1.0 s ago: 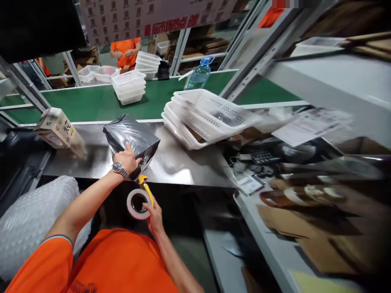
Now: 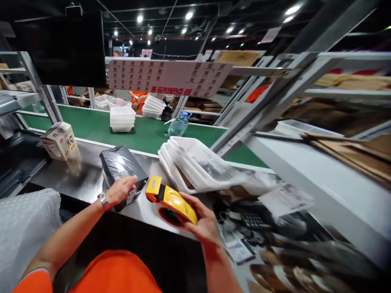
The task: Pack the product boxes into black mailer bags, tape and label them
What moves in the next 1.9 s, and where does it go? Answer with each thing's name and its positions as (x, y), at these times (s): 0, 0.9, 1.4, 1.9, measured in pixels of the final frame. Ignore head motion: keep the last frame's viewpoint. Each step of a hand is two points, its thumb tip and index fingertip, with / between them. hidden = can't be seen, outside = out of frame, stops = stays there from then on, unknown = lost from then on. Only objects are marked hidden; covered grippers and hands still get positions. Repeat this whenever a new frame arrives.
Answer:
yellow tape dispenser with tape roll: (171, 204) (155, 160) (148, 164) hidden
left hand: (136, 175)/(140, 183) (121, 162)/(124, 165) (96, 178)/(99, 186) (107, 190)/(97, 183)
right hand: (174, 215)/(175, 195) (166, 160)/(158, 148) (153, 166)/(148, 158) unknown

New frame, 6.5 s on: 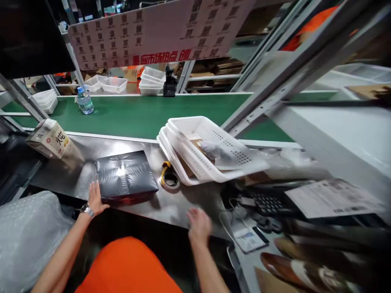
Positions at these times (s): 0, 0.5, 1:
white shipping label: (330, 199) (234, 193) (159, 189)
left hand: (109, 202)/(99, 180) (123, 189)/(118, 175) (139, 191)/(144, 191)

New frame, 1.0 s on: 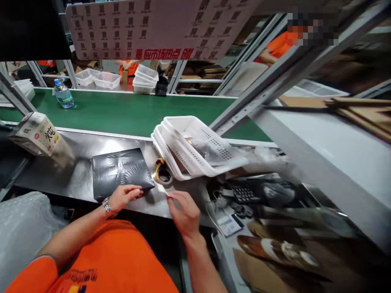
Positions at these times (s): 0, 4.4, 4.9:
white shipping label: (161, 188) (105, 173) (105, 173)
yellow sheet of red warning stickers: hidden (149, 202) (133, 193)
left hand: (140, 190)/(143, 190) (151, 205)/(152, 201) (132, 207)/(133, 209)
right hand: (168, 196)/(166, 196) (184, 233)/(174, 213) (138, 198)/(135, 199)

